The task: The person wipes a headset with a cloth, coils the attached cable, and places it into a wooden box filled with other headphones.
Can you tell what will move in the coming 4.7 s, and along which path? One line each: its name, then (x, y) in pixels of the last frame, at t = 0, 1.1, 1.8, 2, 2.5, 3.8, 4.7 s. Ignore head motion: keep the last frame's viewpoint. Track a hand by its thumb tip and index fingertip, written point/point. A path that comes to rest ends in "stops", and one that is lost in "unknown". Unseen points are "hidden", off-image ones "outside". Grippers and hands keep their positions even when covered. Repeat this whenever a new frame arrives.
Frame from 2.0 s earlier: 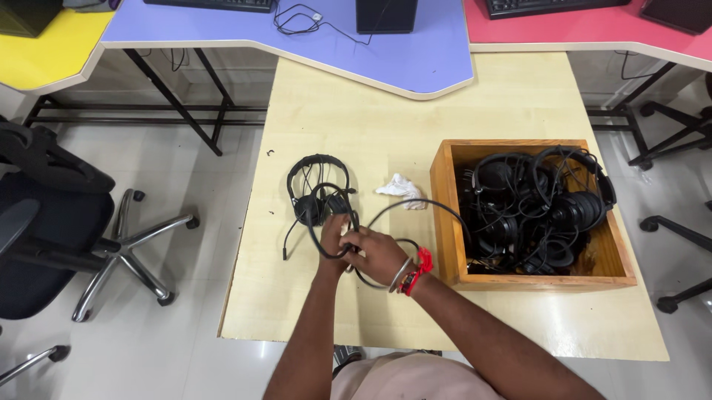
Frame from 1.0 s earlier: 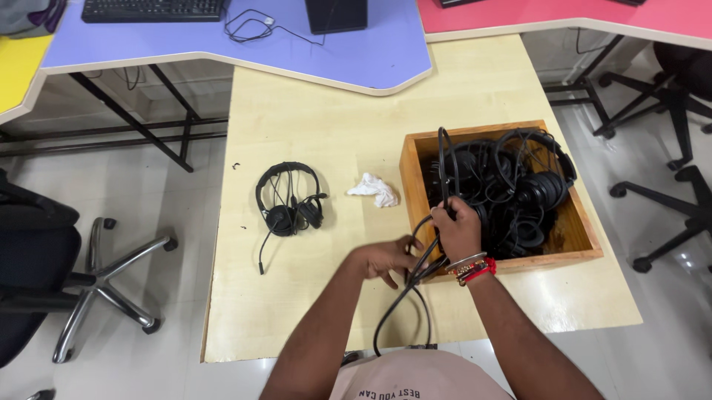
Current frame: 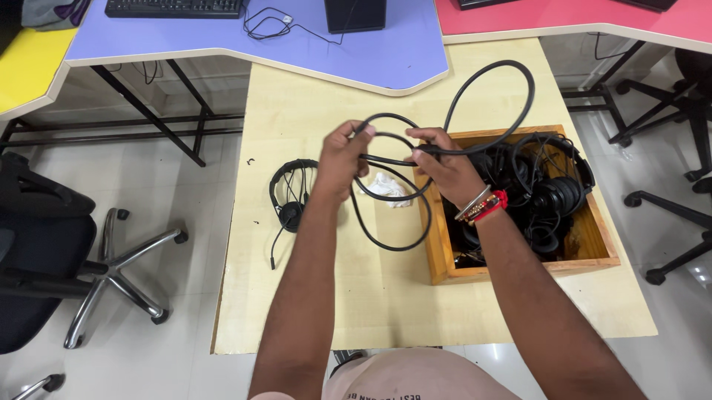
thick black HDMI cable: (406, 162) (347, 211) (335, 216) (328, 209) (325, 221) (343, 227) (336, 183)
crumpled white cloth: (389, 189) (389, 189) (389, 189) (389, 189) (389, 189) (362, 188) (360, 221)
left hand: (373, 128)/(372, 134) (343, 158)/(346, 167) (338, 210)/(329, 193) (319, 167)/(323, 182) (318, 177)/(328, 190) (357, 231)/(347, 211) (335, 161)/(345, 168)
right hand: (416, 154)/(412, 138) (355, 211)/(356, 187) (367, 217)/(365, 212) (361, 234)/(358, 236) (389, 218)/(387, 203) (379, 192)/(374, 180) (384, 209)/(375, 194)

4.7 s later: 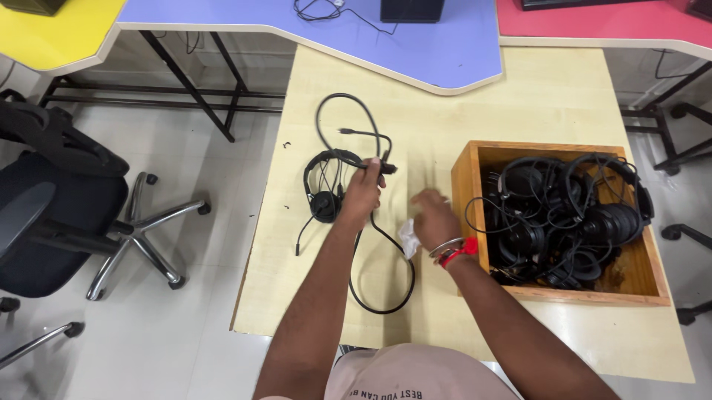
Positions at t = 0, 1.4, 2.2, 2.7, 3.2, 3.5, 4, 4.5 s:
thick black HDMI cable: (373, 183) (398, 179) (398, 175) (409, 208) (396, 211) (393, 204) (405, 195) (427, 211)
left hand: (375, 160)/(384, 169) (388, 168)/(389, 165) (377, 154)/(382, 156) (398, 146)/(390, 124) (403, 165)/(394, 152) (401, 133)/(394, 145) (402, 137)/(391, 131) (414, 250)/(403, 227)
right hand: (418, 216)/(411, 200) (400, 163)/(399, 158) (403, 164)/(405, 156) (419, 172)/(418, 156) (427, 179)/(419, 171) (437, 170)/(446, 152) (409, 200)/(402, 184) (447, 157)/(434, 157)

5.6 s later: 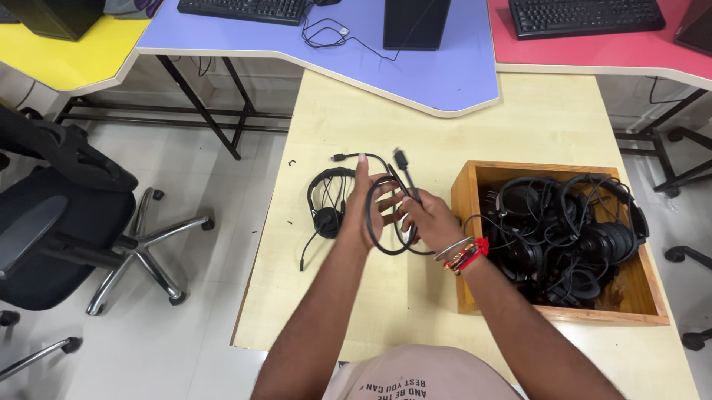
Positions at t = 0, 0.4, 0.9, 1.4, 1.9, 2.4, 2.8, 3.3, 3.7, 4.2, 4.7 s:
thick black HDMI cable: (395, 206) (398, 202) (391, 202) (409, 190) (408, 195) (407, 198) (402, 196) (404, 199) (400, 187) (394, 197) (407, 201)
left hand: (359, 161)/(390, 177) (367, 180)/(382, 188) (376, 160)/(382, 179) (373, 155)/(394, 166) (405, 170)/(391, 158) (388, 213)/(379, 192) (352, 188)/(359, 184) (374, 222)/(363, 216) (391, 170)/(409, 179) (400, 154)/(407, 163) (405, 183)/(401, 177)
right hand: (406, 201)/(396, 202) (402, 208)/(395, 205) (389, 244)/(390, 205) (407, 221)/(406, 208) (419, 196)/(408, 208) (466, 160)/(450, 164) (474, 167)/(460, 178) (483, 167)/(466, 175) (413, 205)/(405, 198) (399, 223)/(396, 211) (409, 213)/(407, 216)

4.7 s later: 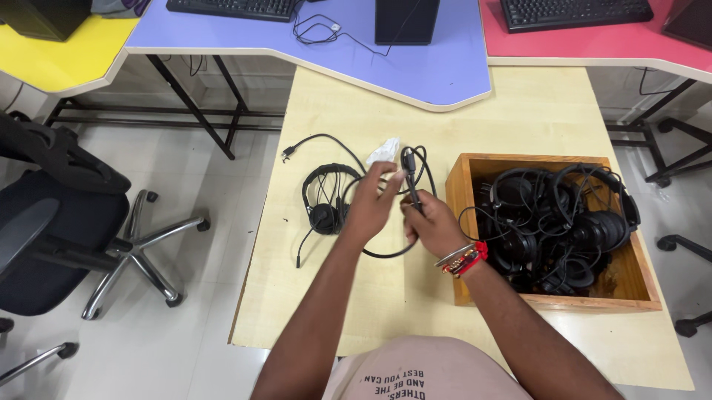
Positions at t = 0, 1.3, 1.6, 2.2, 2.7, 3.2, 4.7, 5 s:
thick black HDMI cable: (403, 194) (402, 204) (415, 203) (477, 125) (417, 204) (397, 202) (394, 193) (400, 199)
left hand: (400, 176)/(396, 171) (393, 199)/(395, 180) (395, 238)/(401, 221) (384, 125)/(395, 139) (377, 174)/(366, 157) (378, 158)/(379, 142) (387, 215)/(386, 202) (391, 215)/(385, 208)
right hand: (405, 207)/(403, 209) (407, 190)/(411, 199) (424, 180)/(427, 190) (555, 93)/(538, 104) (442, 157)/(441, 165) (437, 173)/(424, 187) (411, 256)/(409, 253) (414, 260)/(416, 261)

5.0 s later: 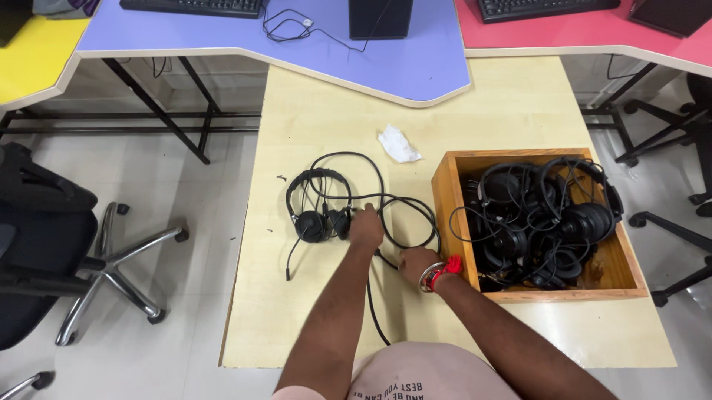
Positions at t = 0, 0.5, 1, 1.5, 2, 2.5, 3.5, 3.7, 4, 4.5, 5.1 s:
thick black HDMI cable: (385, 202) (381, 208) (378, 204) (382, 213) (399, 211) (394, 218) (366, 208) (367, 209) (368, 193) (384, 185) (375, 198)
left hand: (376, 219)/(370, 212) (367, 232)/(368, 234) (378, 186)/(380, 182) (371, 198)/(365, 168) (378, 205)/(369, 202) (358, 204)/(369, 205) (341, 174)/(361, 188) (323, 187)/(354, 190) (347, 198)/(342, 197) (420, 242)/(422, 243) (370, 201)/(381, 216)
right hand: (403, 265)/(406, 265) (383, 283)/(397, 282) (390, 246)/(377, 256) (388, 238)/(381, 235) (415, 214)/(407, 210) (433, 196)/(434, 189) (375, 241)/(386, 214) (390, 224)/(393, 221) (394, 207)/(392, 205) (411, 181)/(400, 171) (396, 205)/(409, 167)

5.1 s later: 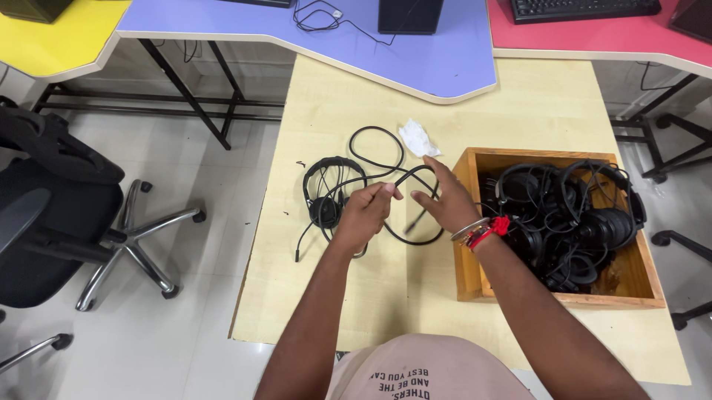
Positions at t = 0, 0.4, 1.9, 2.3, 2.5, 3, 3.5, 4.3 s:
thick black HDMI cable: (395, 183) (388, 177) (397, 198) (406, 190) (399, 195) (405, 199) (429, 208) (412, 223)
left hand: (391, 185)/(400, 201) (381, 174)/(390, 190) (407, 217)/(414, 220) (431, 242)/(417, 238) (420, 212)/(409, 233) (398, 173)/(409, 189) (430, 240)/(422, 216) (412, 186)/(416, 198)
right hand: (415, 192)/(431, 156) (419, 219)/(413, 216) (411, 207)/(407, 213) (416, 193)/(411, 201) (426, 196)/(414, 200) (403, 232)/(400, 239) (438, 196)/(434, 204) (407, 239)/(401, 242)

